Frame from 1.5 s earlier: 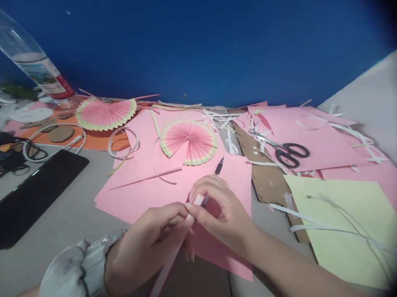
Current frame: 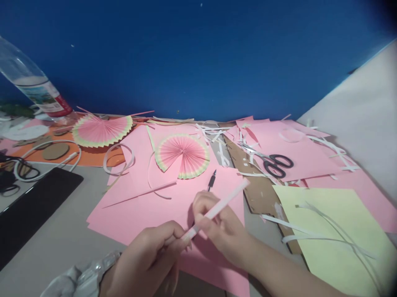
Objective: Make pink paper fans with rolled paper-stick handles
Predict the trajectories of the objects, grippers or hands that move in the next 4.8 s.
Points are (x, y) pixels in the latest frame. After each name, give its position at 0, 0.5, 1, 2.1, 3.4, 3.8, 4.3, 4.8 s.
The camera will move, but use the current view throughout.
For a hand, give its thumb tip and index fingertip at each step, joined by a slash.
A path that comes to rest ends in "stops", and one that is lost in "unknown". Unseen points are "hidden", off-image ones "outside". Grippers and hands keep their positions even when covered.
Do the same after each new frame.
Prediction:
pink paper strip folded into a stick: (210, 215) (211, 207) (219, 210) (225, 201) (226, 206) (228, 205) (229, 203) (221, 202)
left hand: (188, 235)/(181, 263) (165, 217)/(174, 258) (178, 222)/(175, 256) (175, 242)/(185, 267) (171, 245)/(187, 256) (183, 242)/(183, 279) (170, 224)/(180, 254) (174, 232)/(180, 267)
right hand: (193, 218)/(203, 225) (241, 173)/(227, 197) (204, 203)/(211, 225) (211, 198)/(216, 222) (204, 201)/(211, 225) (204, 202)/(211, 226) (206, 199)/(212, 222) (202, 198)/(208, 220)

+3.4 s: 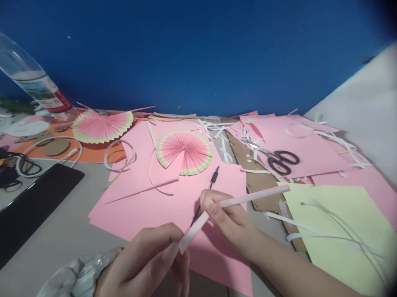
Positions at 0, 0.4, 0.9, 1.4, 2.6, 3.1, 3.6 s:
pink paper strip folded into a stick: (230, 202) (231, 201) (233, 199) (223, 198) (181, 200) (185, 213) (179, 195)
white tape backing strip: hidden hidden hidden hidden hidden (191, 216) (231, 163)
left hand: (173, 241)/(188, 253) (184, 239)/(185, 275) (172, 221)/(182, 250) (175, 228)/(181, 263) (174, 244)/(178, 260) (168, 244)/(178, 256) (138, 221)/(138, 236)
right hand: (206, 197)/(213, 221) (207, 198)/(214, 222) (209, 195)/(214, 219) (204, 194)/(210, 217) (193, 245)/(196, 258) (198, 216)/(197, 227) (252, 162)/(252, 167)

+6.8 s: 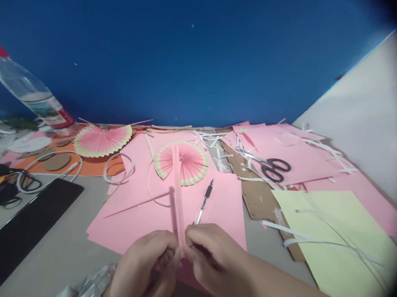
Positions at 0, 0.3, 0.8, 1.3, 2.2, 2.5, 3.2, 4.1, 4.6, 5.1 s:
pink paper strip folded into a stick: (179, 200) (178, 198) (180, 199) (183, 199) (197, 195) (199, 197) (211, 205) (204, 214) (193, 224) (189, 228)
left hand: (173, 252)/(176, 270) (175, 249)/(175, 266) (176, 249)/(176, 268) (178, 249)/(179, 272) (180, 249)/(177, 264) (180, 250)/(178, 269) (183, 240)/(182, 268) stops
right hand: (190, 251)/(200, 258) (191, 250)/(202, 259) (193, 254)/(199, 264) (193, 262)/(198, 268) (177, 246)/(185, 242) (177, 245)/(183, 245) (185, 230)/(188, 236) (183, 236)/(185, 240) (185, 228)/(183, 241) (190, 215)/(190, 222)

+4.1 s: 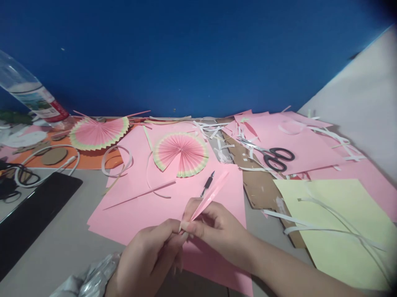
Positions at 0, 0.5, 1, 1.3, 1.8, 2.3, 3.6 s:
pink paper strip folded into a stick: (203, 205) (192, 214) (189, 218) (188, 220) (188, 223) (188, 223) (186, 243)
left hand: (182, 232)/(182, 256) (184, 232)/(178, 259) (182, 230)/(172, 256) (181, 230)/(174, 255) (182, 232)/(171, 258) (181, 231)/(170, 258) (193, 243)/(184, 272)
right hand: (181, 226)/(184, 230) (183, 219)/(182, 231) (189, 205)/(189, 212) (194, 199)/(192, 211) (199, 190)/(196, 203) (204, 185)/(210, 200) (181, 228)/(203, 239)

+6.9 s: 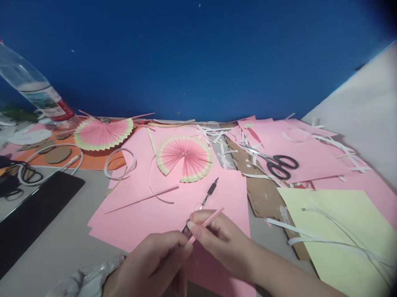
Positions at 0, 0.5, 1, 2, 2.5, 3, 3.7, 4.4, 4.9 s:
pink paper strip folded into a stick: (192, 240) (194, 236) (201, 224) (200, 226) (205, 221) (211, 221) (226, 218) (237, 220) (252, 222)
left hand: (192, 238)/(184, 279) (190, 239)/(184, 278) (183, 233)/(187, 261) (184, 236)/(189, 266) (186, 233)/(183, 278) (186, 236)/(185, 276) (187, 233)/(189, 273) (188, 239)/(183, 284) (187, 235)/(186, 278)
right hand: (185, 225)/(203, 247) (188, 221)/(206, 241) (197, 207)/(212, 233) (198, 207)/(211, 235) (191, 215)/(200, 248) (188, 217)/(199, 251) (189, 216)/(202, 247) (188, 231)/(205, 260) (186, 230)/(198, 256)

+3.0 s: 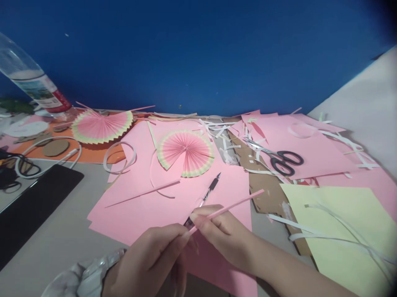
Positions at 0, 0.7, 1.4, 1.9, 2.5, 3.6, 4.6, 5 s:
pink paper strip folded into a stick: (212, 216) (229, 214) (240, 216) (255, 217) (212, 215) (201, 248) (197, 245) (207, 213)
left hand: (187, 231)/(186, 270) (187, 228)/(190, 267) (189, 234)/(184, 277) (188, 230)/(186, 272) (184, 228)/(178, 272) (139, 224)/(203, 278) (205, 249)/(205, 289) (192, 232)/(206, 260)
right hand: (190, 212)/(200, 245) (190, 211)/(203, 242) (189, 226)/(207, 255) (187, 224)/(199, 251) (208, 199)/(217, 235) (218, 195)/(221, 232) (192, 241)/(211, 275) (215, 185)/(224, 213)

